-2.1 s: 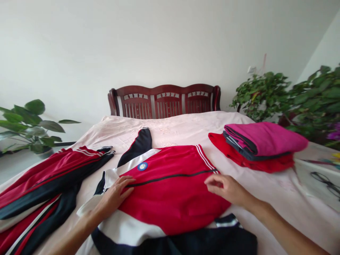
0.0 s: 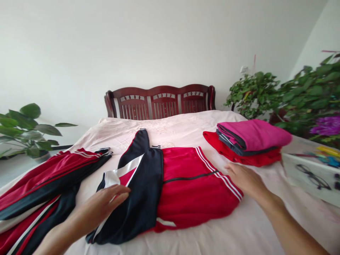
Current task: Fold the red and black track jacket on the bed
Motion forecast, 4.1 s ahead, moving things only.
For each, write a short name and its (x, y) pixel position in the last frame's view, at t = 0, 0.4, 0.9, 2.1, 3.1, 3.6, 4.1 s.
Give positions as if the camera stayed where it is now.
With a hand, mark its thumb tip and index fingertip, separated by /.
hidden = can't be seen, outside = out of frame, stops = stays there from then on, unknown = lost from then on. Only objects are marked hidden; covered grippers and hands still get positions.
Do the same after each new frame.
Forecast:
left hand: (127, 196)/(131, 194) (181, 194)/(179, 181) (187, 216)/(193, 195) (120, 194)/(125, 183) (97, 241)/(109, 220) unknown
right hand: (226, 170)/(222, 171) (189, 201)/(181, 188) (189, 149)/(191, 148) (204, 186)/(200, 175) (153, 156)/(155, 154) (176, 166)/(174, 162) (222, 216)/(212, 202)

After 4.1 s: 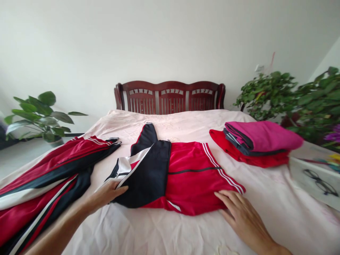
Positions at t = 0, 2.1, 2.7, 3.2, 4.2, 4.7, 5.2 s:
red and black track jacket: (169, 176) (168, 169) (166, 171) (165, 171) (169, 167) (169, 169) (168, 172)
left hand: (129, 183)/(126, 191) (129, 160)/(131, 162) (143, 201)/(155, 194) (117, 199)/(136, 181) (114, 187)/(125, 177) (110, 190)/(114, 185) (101, 195)/(105, 198)
right hand: (223, 208)/(215, 194) (182, 189)/(175, 178) (174, 151)/(176, 148) unknown

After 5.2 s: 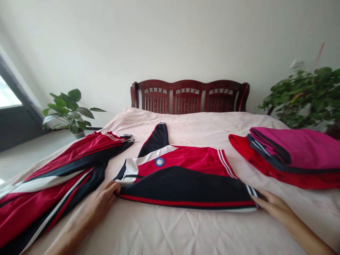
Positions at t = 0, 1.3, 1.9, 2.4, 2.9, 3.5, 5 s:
red and black track jacket: (181, 177) (178, 178) (178, 178) (178, 178) (178, 178) (173, 171) (166, 167)
left hand: (113, 192)/(117, 195) (133, 183)/(134, 175) (127, 180)/(126, 181) (119, 187)/(119, 186) (156, 165)/(158, 157) (149, 153)/(139, 147) (143, 155)/(148, 157)

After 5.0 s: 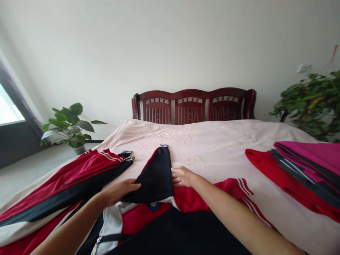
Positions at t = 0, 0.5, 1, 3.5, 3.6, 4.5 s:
red and black track jacket: (175, 216) (175, 217) (181, 222) (186, 210) (187, 211) (191, 208)
left hand: (143, 185)/(149, 185) (141, 192)/(141, 197) (142, 190)/(135, 199) (130, 180)/(132, 168) (130, 179)/(133, 166) (139, 178)/(146, 169)

